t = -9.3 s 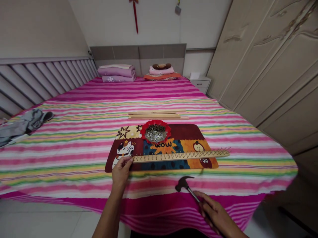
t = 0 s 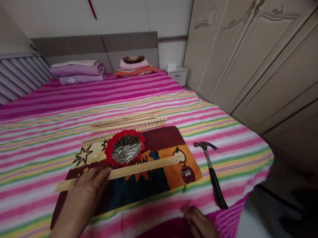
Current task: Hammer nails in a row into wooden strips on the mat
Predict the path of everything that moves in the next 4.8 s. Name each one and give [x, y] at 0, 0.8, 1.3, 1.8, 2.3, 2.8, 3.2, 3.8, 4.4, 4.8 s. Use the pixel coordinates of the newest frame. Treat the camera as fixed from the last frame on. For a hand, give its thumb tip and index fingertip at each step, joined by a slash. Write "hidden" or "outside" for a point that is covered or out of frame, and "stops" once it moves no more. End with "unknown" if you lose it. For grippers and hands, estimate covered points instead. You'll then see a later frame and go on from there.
wooden strip with rows of holes: [122, 173] [123, 186] [123, 186] [120, 198] [130, 220] [132, 216] [134, 193] [132, 194] [129, 187] [128, 189]
left hand: [106, 176]/[110, 171] outside outside outside/[124, 234] [99, 232]/[98, 232] [107, 232]/outside [112, 206]/[113, 210] [115, 209]/[115, 194] [117, 199]/[119, 187] [114, 206]/[113, 190]
right hand: [190, 221]/[183, 223] [188, 222]/[179, 220] [180, 226]/[169, 218] [165, 202]/[161, 197] outside [194, 224]/[191, 205] [180, 189]/[180, 177] [189, 188]/[187, 175] [184, 181]/[180, 170] [187, 186]/[183, 172]

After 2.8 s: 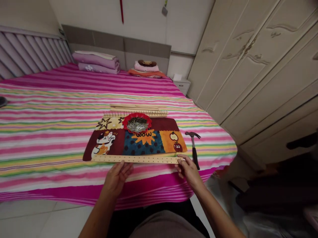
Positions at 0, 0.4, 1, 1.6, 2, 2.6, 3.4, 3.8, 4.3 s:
wooden strip with rows of holes: [139, 159] [140, 150] [138, 153] [136, 149] stops
left hand: [124, 162]/[122, 163] [127, 152]/[127, 153] [128, 154]/[127, 148] [129, 151]/[129, 147] [128, 152]/[127, 145] [127, 173]/[129, 169] stops
right hand: [178, 158]/[178, 155] [173, 147]/[173, 145] [177, 151]/[177, 147] [175, 148]/[173, 144] [177, 150]/[175, 144] [171, 172]/[165, 169] [172, 172]/[166, 169] [171, 172]/[166, 169] [171, 175]/[167, 171]

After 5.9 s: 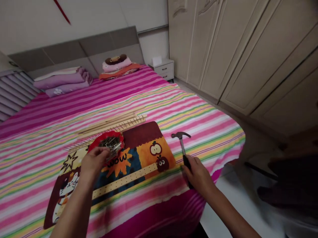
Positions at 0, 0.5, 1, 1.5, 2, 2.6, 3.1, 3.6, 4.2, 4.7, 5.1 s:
claw hammer with black grip: [184, 155] [187, 158] [191, 166] [179, 181] [175, 179] [194, 175] [196, 176] [198, 179] [197, 182] [195, 184] [178, 191]
small steel nail: hidden hidden hidden hidden hidden hidden hidden [112, 152] [143, 165] [148, 166] [149, 167]
right hand: [185, 165]/[183, 156] [187, 157]/[186, 160] [189, 166]/[190, 172] [183, 189]/[173, 171] [182, 188]/[171, 171] [192, 176]/[192, 164] [194, 177]/[194, 166] [197, 181]/[195, 168] [196, 184]/[194, 170] [192, 186]/[191, 171] [182, 199]/[172, 178]

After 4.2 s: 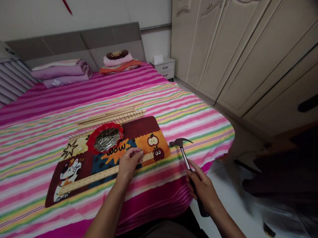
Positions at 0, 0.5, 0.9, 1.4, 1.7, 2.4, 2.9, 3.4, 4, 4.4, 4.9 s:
claw hammer with black grip: [189, 170] [186, 171] [171, 174] [164, 170] [177, 157] [179, 156] [179, 156] [179, 156] [179, 160] [158, 168] [166, 157]
small steel nail: hidden hidden hidden hidden hidden hidden [107, 142] [139, 156] [141, 157] [141, 158] hidden
left hand: [144, 151]/[141, 152] [146, 154]/[144, 155] [146, 156]/[147, 157] [145, 156]/[147, 158] [140, 155]/[142, 154] [107, 144]/[108, 147] [109, 145]/[108, 142] [140, 156]/[138, 157] [141, 157]/[141, 158] stops
right hand: [187, 169]/[187, 160] [184, 170]/[184, 160] [174, 180]/[166, 162] [169, 176]/[160, 161] [175, 157]/[176, 148] [177, 154]/[179, 148] [177, 154]/[178, 148] [177, 154]/[178, 148] [178, 159]/[178, 150] [164, 175]/[155, 161] [168, 164]/[164, 150]

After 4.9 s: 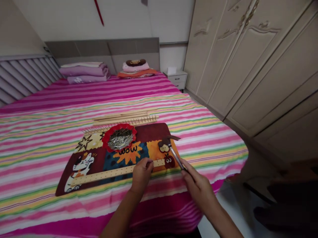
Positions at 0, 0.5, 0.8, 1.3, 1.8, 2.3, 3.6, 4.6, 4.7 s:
claw hammer with black grip: [180, 165] [188, 164] [188, 164] [187, 163] [187, 162] [186, 169] [188, 162] stops
small steel nail: hidden hidden hidden [132, 152] [146, 160] [149, 161] hidden hidden hidden
left hand: [152, 162]/[153, 163] [121, 143]/[122, 142] [123, 139]/[124, 140] [133, 150]/[130, 149] [147, 159]/[145, 159] [149, 162]/[148, 162] [133, 154]/[135, 153] [123, 140]/[124, 140] [122, 139]/[123, 139]
right hand: [183, 172]/[178, 158] [186, 161]/[187, 156] [186, 161]/[187, 156] [187, 162]/[187, 156] [188, 162]/[187, 156] [186, 171]/[183, 160] [187, 161]/[187, 155] stops

